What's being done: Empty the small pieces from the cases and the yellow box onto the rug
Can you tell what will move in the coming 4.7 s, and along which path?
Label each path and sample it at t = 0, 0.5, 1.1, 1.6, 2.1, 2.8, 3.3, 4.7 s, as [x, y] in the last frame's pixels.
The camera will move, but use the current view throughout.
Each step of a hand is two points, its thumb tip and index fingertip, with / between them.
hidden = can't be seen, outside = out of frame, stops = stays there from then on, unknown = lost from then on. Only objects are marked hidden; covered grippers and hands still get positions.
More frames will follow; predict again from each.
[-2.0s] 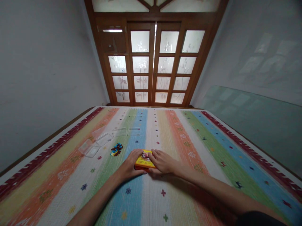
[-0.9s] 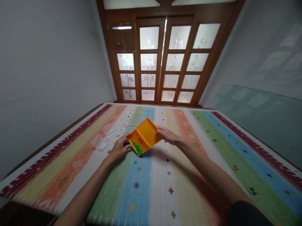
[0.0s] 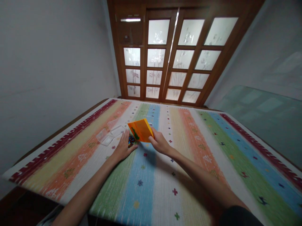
yellow hinged plastic box: [141, 131] [133, 144] [140, 135] [136, 143] [150, 131] [168, 127] [163, 130] [163, 125]
bunch of small green pieces: [135, 134] [134, 139] [133, 143] [134, 143] [135, 143] hidden hidden [136, 140]
left hand: [136, 146]/[130, 131] [134, 146]/[135, 141] [138, 145]/[135, 138] unknown
right hand: [149, 137]/[144, 132] [143, 159]/[133, 148] [151, 146]/[146, 137] [150, 157]/[143, 146] [167, 140]/[162, 133] [178, 128]/[172, 124] [166, 127]/[163, 126] [169, 119]/[170, 113]

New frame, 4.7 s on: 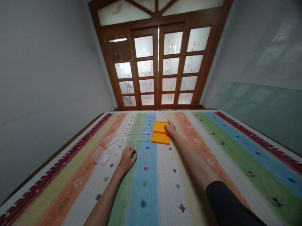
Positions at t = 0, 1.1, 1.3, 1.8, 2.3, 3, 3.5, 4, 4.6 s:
left hand: [136, 154]/[136, 155] [128, 148]/[131, 149] [136, 156]/[132, 147] [135, 153]/[136, 151] [139, 156]/[135, 148] [135, 158]/[133, 148] [136, 152]/[137, 151] [137, 154]/[138, 152] [135, 154]/[134, 152]
right hand: [166, 126]/[166, 120] [166, 144]/[164, 140] [175, 149]/[171, 146] [200, 156]/[196, 148] [204, 159]/[199, 151] [200, 162]/[198, 151] [199, 164]/[196, 154] unknown

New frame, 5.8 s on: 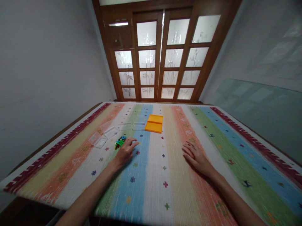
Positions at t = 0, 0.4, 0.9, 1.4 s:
left hand: [129, 148]/[139, 144] [124, 135]/[126, 129] [126, 140]/[127, 132] [126, 141]/[128, 132]

